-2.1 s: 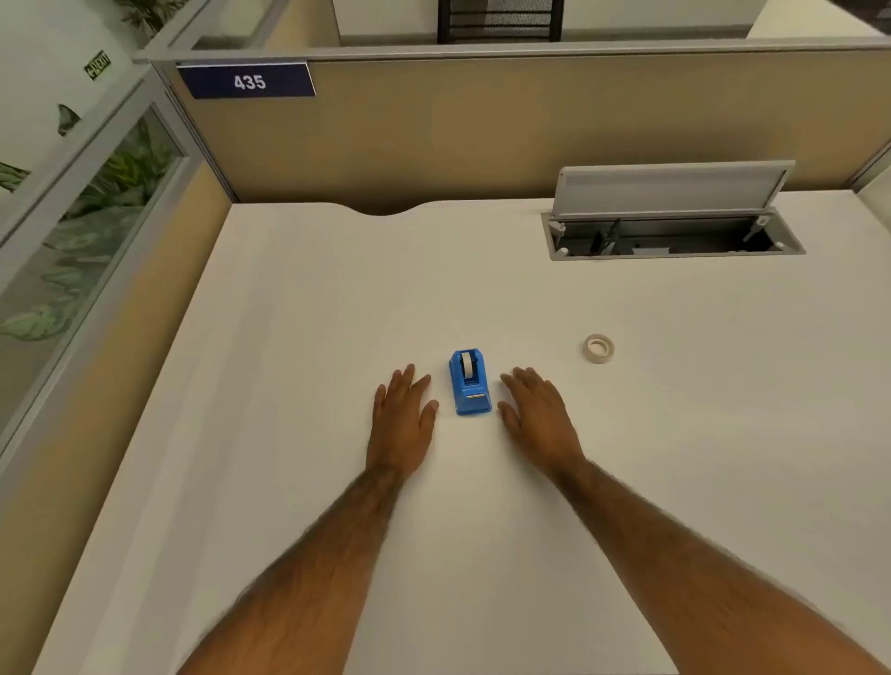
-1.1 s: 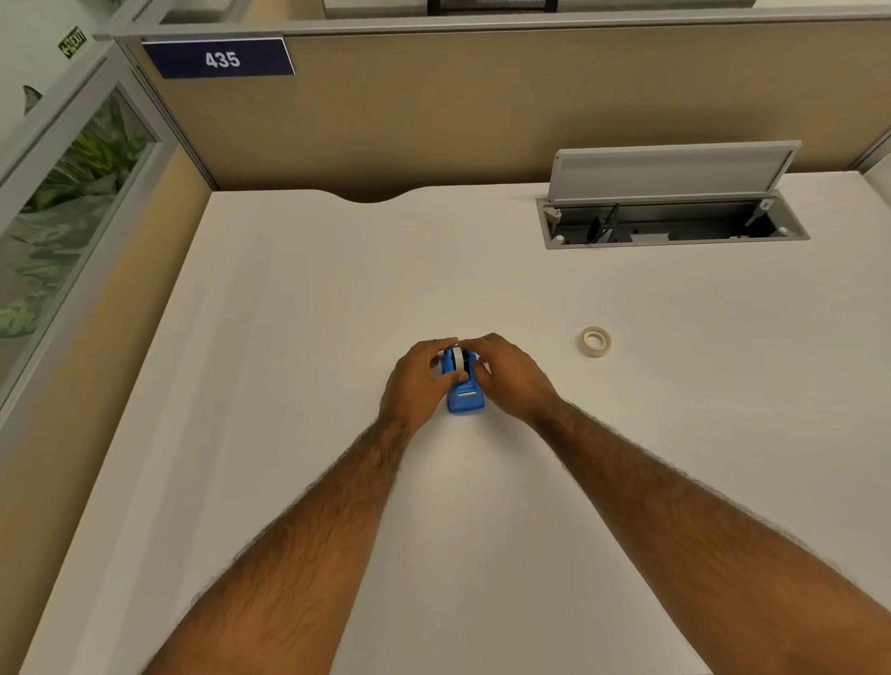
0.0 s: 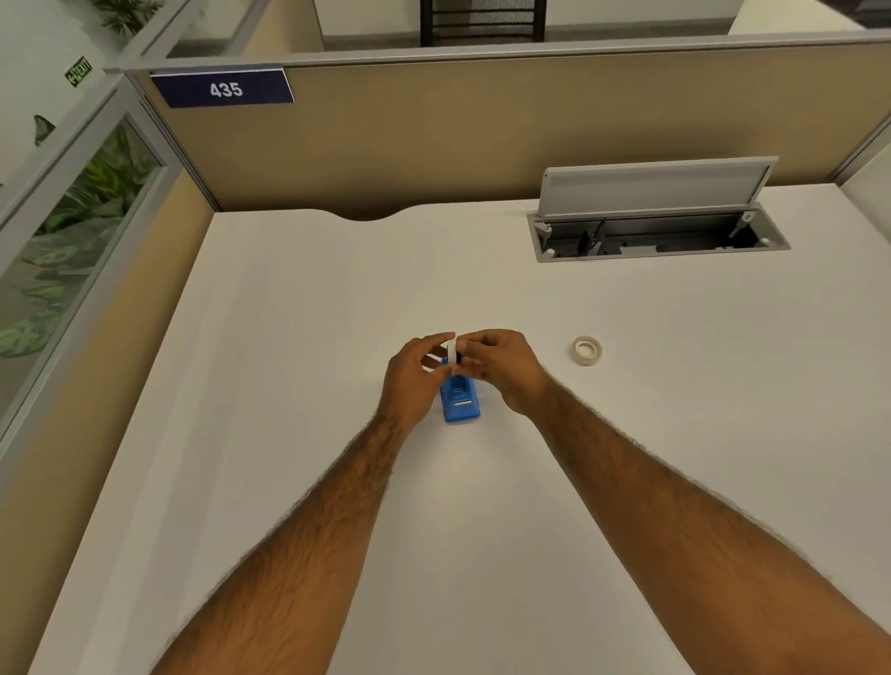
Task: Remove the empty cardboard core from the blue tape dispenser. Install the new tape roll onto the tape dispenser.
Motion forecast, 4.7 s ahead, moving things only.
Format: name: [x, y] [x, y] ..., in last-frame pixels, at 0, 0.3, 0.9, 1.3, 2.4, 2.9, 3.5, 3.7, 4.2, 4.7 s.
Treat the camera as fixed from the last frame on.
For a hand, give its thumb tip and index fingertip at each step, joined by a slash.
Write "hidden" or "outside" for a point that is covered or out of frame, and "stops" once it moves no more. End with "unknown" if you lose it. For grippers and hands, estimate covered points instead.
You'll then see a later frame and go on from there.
empty white cardboard tape core: [451, 352] [449, 346] [440, 326] [450, 305] stops
new roll of clear tape: [586, 351] [586, 351] [586, 351] [586, 351] [586, 351] [586, 351] [578, 348] [540, 346] [458, 327] [454, 332]
small black plastic spindle: [462, 358] [463, 352] [466, 339] [479, 344] [454, 347] [455, 347] [444, 345] [443, 342] [448, 329] [445, 331]
left hand: [452, 365]/[446, 336] [450, 361]/[447, 331] [450, 338]/[442, 311] [456, 311]/[445, 290] [445, 333]/[449, 351] [451, 349]/[449, 348] [438, 351]/[438, 343] [436, 349]/[437, 340] [443, 337]/[445, 324] [445, 339]/[447, 324]
right hand: [462, 346]/[456, 346] [456, 350]/[456, 345] [471, 339]/[472, 330] [484, 345]/[486, 334] [462, 352]/[460, 342] [492, 335]/[486, 325] [588, 352]/[588, 348] [537, 357]/[541, 338] [460, 344]/[457, 311] [456, 348]/[451, 317]

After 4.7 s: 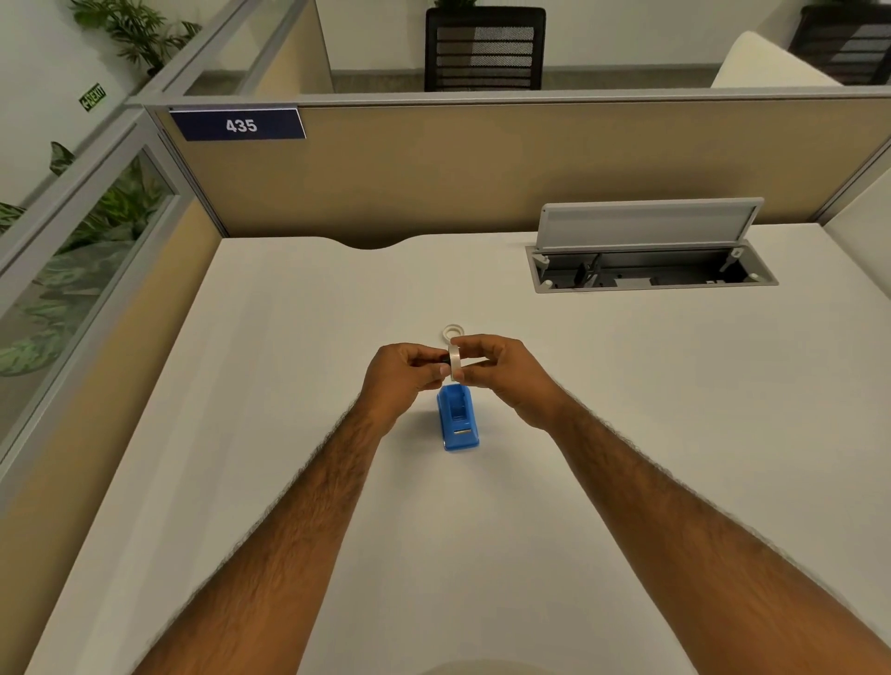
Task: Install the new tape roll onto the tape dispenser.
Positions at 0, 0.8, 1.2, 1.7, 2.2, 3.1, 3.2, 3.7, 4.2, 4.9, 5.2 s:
new roll of clear tape: [455, 362] [453, 380] [462, 389] [458, 389] [456, 393] stops
small black plastic spindle: [447, 360] [447, 380] [457, 389] [453, 390] [450, 394] stops
left hand: [446, 369]/[448, 353] [448, 387]/[448, 376] [442, 399]/[439, 380] [442, 412]/[434, 393] [444, 411]/[435, 393] [458, 405]/[440, 378] [460, 404]/[442, 377] [459, 410]/[447, 387] [463, 414]/[444, 384] [464, 415]/[449, 387] [464, 411]/[451, 387]
right hand: [457, 377]/[452, 347] [453, 399]/[448, 365] [466, 406]/[456, 374] [461, 406]/[452, 374] [459, 410]/[450, 379] [456, 416]/[454, 380] [457, 409]/[457, 376] [458, 395]/[457, 387] [457, 381]/[456, 385] [466, 378]/[464, 381] [458, 389]/[462, 389]

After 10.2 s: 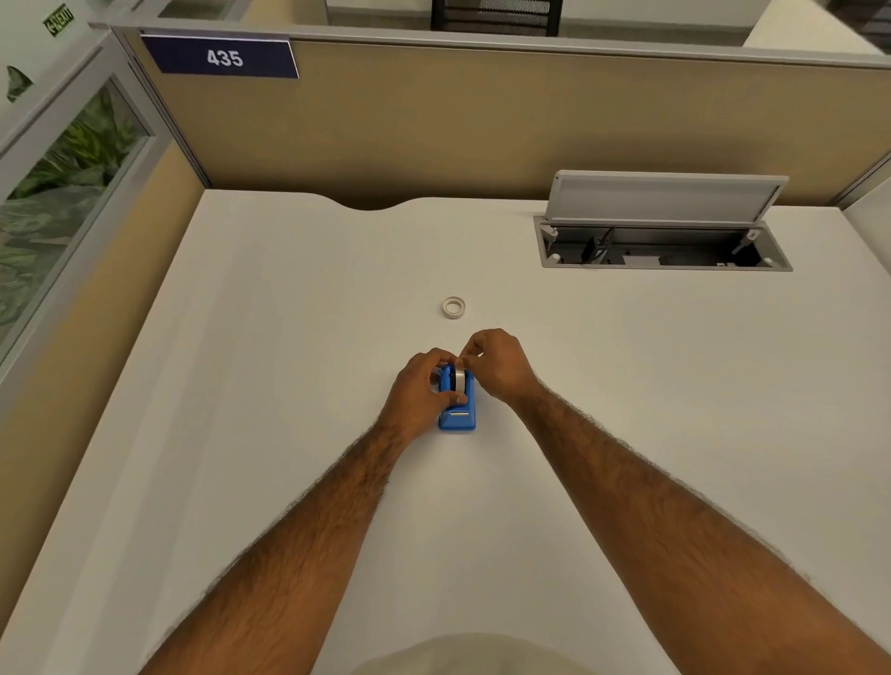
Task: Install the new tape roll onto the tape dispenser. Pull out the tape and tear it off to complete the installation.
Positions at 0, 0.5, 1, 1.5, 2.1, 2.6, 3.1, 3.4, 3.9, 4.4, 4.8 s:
left hand: [466, 401]/[452, 368] [466, 401]/[452, 368] [466, 400]/[452, 366] [467, 407]/[447, 358] [449, 385]/[454, 355] [456, 372]/[460, 361] [454, 372]/[460, 360] [445, 401]/[447, 353] [461, 423]/[445, 355] stops
right hand: [468, 359]/[467, 363] [467, 362]/[463, 364] [465, 356]/[466, 361] [466, 361]/[466, 366] [473, 392]/[472, 393] [490, 402]/[475, 410] [455, 385]/[452, 400] [464, 398]/[453, 400] [464, 403]/[450, 403] [465, 407]/[452, 408] [462, 419]/[451, 419]

